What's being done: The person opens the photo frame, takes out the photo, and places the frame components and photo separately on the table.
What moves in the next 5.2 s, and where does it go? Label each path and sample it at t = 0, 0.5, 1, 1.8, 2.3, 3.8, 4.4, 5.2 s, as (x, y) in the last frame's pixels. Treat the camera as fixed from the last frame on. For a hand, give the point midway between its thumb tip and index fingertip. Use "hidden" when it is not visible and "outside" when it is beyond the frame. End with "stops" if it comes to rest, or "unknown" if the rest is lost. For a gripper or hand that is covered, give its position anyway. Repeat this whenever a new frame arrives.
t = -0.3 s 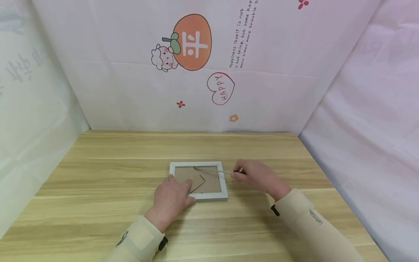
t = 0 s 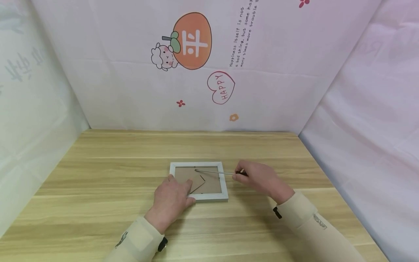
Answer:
screwdriver with black and yellow handle: (234, 174) (232, 173) (232, 171) (232, 167) (232, 165) (231, 165) (228, 157) (229, 156)
right hand: (239, 176) (238, 175) (237, 173) (239, 169) (240, 167) (238, 167) (236, 157) (237, 155)

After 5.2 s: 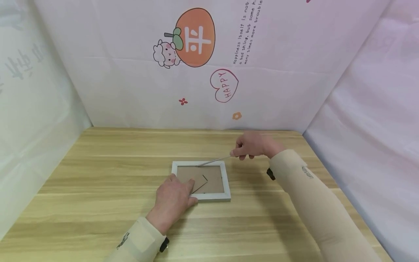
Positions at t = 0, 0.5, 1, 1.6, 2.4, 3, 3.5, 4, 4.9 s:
screwdriver with black and yellow handle: (232, 156) (234, 161) (232, 160) (230, 154) (224, 147) (225, 148) (235, 146) (248, 144) (267, 155)
right hand: (240, 155) (242, 162) (239, 160) (237, 154) (232, 147) (232, 149) (243, 153) (257, 150) (278, 161)

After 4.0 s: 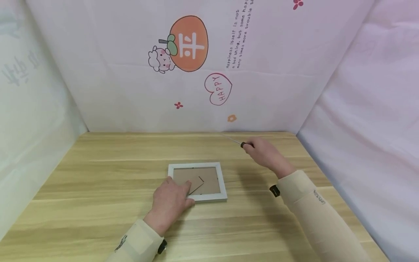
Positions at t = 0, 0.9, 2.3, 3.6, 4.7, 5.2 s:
screwdriver with black and yellow handle: (242, 145) (261, 155) (257, 165) stops
left hand: (196, 193) (195, 194) (196, 194) (192, 191) (191, 176) (187, 175)
right hand: (251, 150) (271, 161) (266, 173) (226, 192) (224, 196) (224, 194)

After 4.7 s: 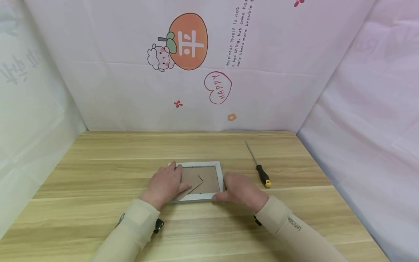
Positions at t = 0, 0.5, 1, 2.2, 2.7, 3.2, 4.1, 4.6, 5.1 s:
pale gray photo frame: (194, 181) (194, 180) (194, 180) (197, 184) (198, 185) (202, 185) (205, 183) stops
left hand: (190, 175) (186, 174) (184, 178) (184, 193) (185, 197) (188, 201) (197, 206) (197, 197) (201, 199)
right hand: (224, 196) (223, 193) (225, 188) (228, 180) (227, 178) (226, 176) (227, 177) (226, 181) (226, 183)

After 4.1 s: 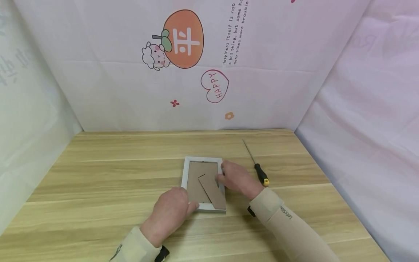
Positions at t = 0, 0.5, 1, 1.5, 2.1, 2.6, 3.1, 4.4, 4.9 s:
pale gray photo frame: (203, 183) (204, 183) (206, 183) (206, 184) (206, 184) (206, 183) (205, 182) (202, 176) (197, 173)
left hand: (194, 206) (195, 197) (198, 200) (199, 201) (199, 200) (199, 203) (197, 203) (219, 194) (217, 197)
right hand: (224, 176) (224, 181) (224, 182) (222, 181) (223, 183) (224, 182) (224, 180) (218, 170) (212, 167)

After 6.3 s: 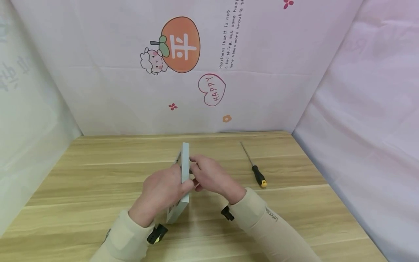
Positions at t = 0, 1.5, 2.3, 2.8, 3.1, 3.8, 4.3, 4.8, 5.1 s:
pale gray photo frame: (182, 180) (179, 182) (196, 182) (201, 181) stops
left hand: (187, 185) (180, 173) (187, 177) (191, 179) (190, 179) (194, 184) stops
right hand: (193, 162) (190, 188) (212, 183) (218, 184) stops

